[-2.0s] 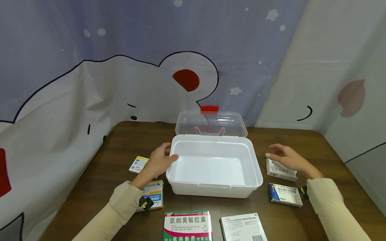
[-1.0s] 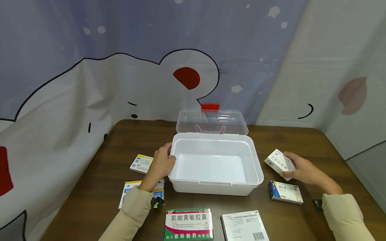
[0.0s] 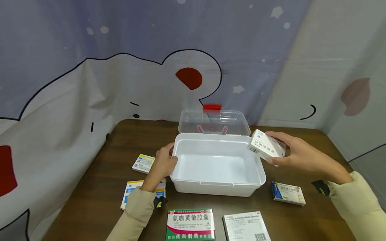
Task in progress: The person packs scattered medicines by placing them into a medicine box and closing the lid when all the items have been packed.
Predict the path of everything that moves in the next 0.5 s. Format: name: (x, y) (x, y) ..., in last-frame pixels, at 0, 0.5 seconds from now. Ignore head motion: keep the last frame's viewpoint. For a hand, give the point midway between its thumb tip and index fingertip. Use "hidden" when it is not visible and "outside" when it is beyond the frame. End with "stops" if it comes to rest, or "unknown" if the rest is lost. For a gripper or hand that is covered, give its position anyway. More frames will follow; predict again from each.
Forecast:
small white medicine carton: (266, 146) (241, 143)
right hand: (265, 147) (240, 144)

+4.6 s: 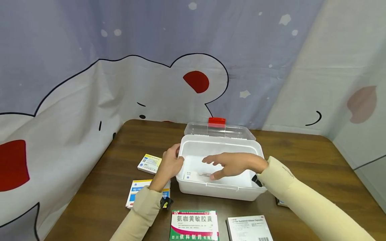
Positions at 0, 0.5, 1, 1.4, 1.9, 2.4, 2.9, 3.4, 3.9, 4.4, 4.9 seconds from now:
blue and white vitamin E carton: (282, 202) (282, 202) (282, 202) (282, 202) (293, 197) (293, 197) (296, 190) (300, 176) (279, 168) (245, 159) (219, 162)
right hand: (206, 169) (230, 172) (253, 177) (281, 182) (289, 194) (288, 196) (292, 189) (297, 176) (275, 169) (243, 160) (217, 164)

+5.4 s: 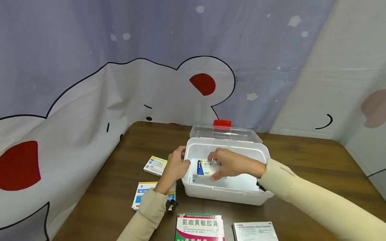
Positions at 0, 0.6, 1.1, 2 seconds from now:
blue and white vitamin E carton: (210, 168) (201, 177) stops
right hand: (209, 170) (202, 177) (199, 179) (217, 165)

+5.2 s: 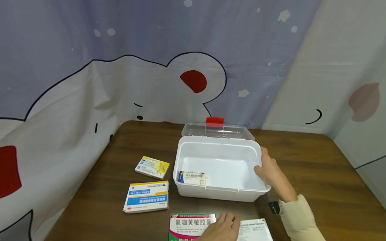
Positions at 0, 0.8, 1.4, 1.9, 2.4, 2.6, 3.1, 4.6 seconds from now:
white capsule carton with barcode and red edge: (253, 230) (254, 230) (249, 228) (235, 222) (234, 199) (234, 189) (216, 160) (205, 164)
left hand: (241, 230) (243, 231) (238, 227) (225, 220) (221, 196) (221, 186) (208, 161) (195, 166)

